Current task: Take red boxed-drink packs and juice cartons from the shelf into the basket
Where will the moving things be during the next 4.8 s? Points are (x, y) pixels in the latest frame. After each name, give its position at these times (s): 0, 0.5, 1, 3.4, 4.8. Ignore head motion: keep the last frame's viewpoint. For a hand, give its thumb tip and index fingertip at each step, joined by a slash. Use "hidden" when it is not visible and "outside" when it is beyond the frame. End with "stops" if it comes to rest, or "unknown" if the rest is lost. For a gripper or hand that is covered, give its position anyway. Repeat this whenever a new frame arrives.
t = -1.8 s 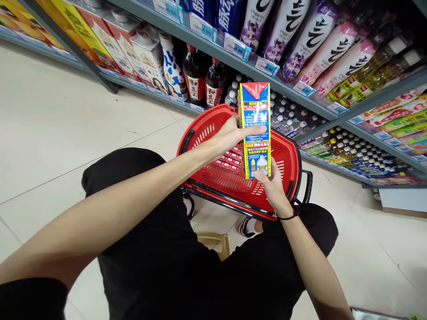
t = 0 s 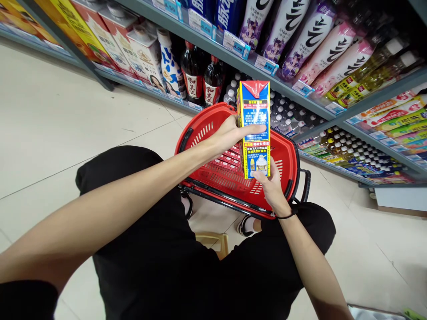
yellow and blue coconut juice carton: (255, 129) (254, 129) (254, 130) (257, 159) (257, 174)
left hand: (265, 130)/(263, 124) (264, 131)/(262, 123) (264, 132)/(262, 125) (268, 170)/(258, 146) (255, 191)/(255, 168)
right hand: (252, 171)/(259, 155) (252, 172)/(259, 156) (251, 172)/(258, 157) (285, 147)/(265, 142) (257, 176)/(266, 164)

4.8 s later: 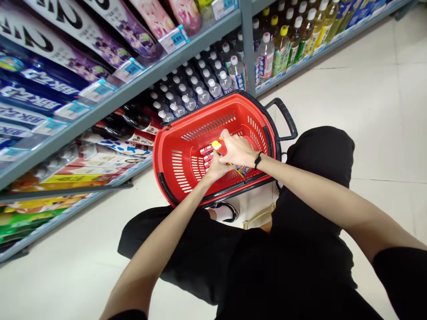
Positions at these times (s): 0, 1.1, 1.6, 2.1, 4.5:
yellow and blue coconut juice carton: (227, 153) (244, 124) (237, 135) (228, 134) hidden
right hand: (223, 157)/(222, 139) (247, 120)/(244, 121) (240, 136)/(238, 139) (226, 145)/(226, 147) (176, 111)/(176, 114)

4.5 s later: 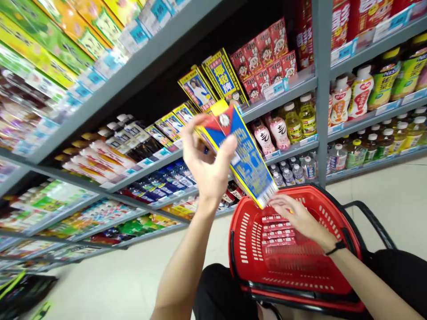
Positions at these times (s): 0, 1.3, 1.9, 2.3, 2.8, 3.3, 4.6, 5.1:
yellow and blue coconut juice carton: (238, 153) (282, 231) (269, 219) (273, 222) (268, 218) (270, 223) stops
left hand: (232, 138)/(210, 116) (258, 204)/(268, 205) (251, 201)/(256, 200) (257, 201)/(261, 203) (248, 200)/(253, 199) (250, 203)/(256, 200) (252, 204)/(257, 207) (253, 204)/(258, 206)
right hand: (275, 208)/(271, 204) (283, 219)/(281, 222) (269, 220)/(271, 219) (269, 228)/(274, 223) (265, 239)/(271, 222) (265, 244)/(270, 224) stops

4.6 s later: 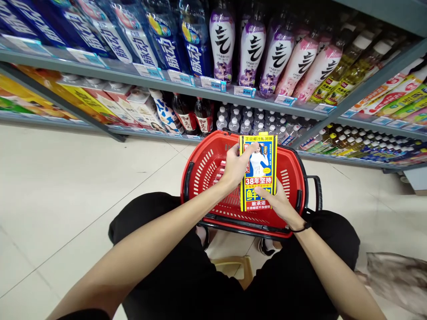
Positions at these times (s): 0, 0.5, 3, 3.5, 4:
yellow and blue coconut juice carton: (258, 172) (258, 174) (268, 188) (272, 188) (265, 181)
left hand: (262, 143)/(257, 149) (260, 144)/(255, 149) (262, 157)/(265, 167) (262, 158)/(266, 174) (252, 157)/(260, 164)
right hand: (253, 191)/(258, 173) (253, 190)/(257, 172) (286, 174)/(268, 171) unknown

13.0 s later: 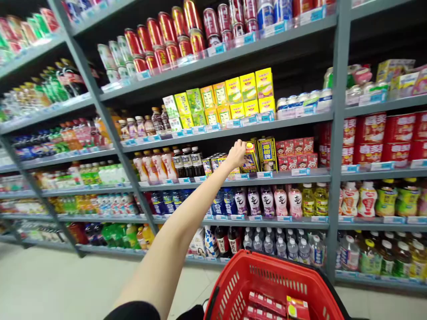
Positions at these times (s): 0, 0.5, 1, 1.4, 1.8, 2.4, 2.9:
yellow and blue coconut juice carton: (249, 157) (243, 163) (250, 279) (250, 306) (247, 314) (253, 308) (251, 318)
left hand: (246, 162)/(246, 147) (241, 169)/(237, 159) (234, 258)/(233, 239) (244, 278)/(241, 263) (243, 296)/(242, 274) (255, 284)/(253, 275) (255, 301)/(251, 288)

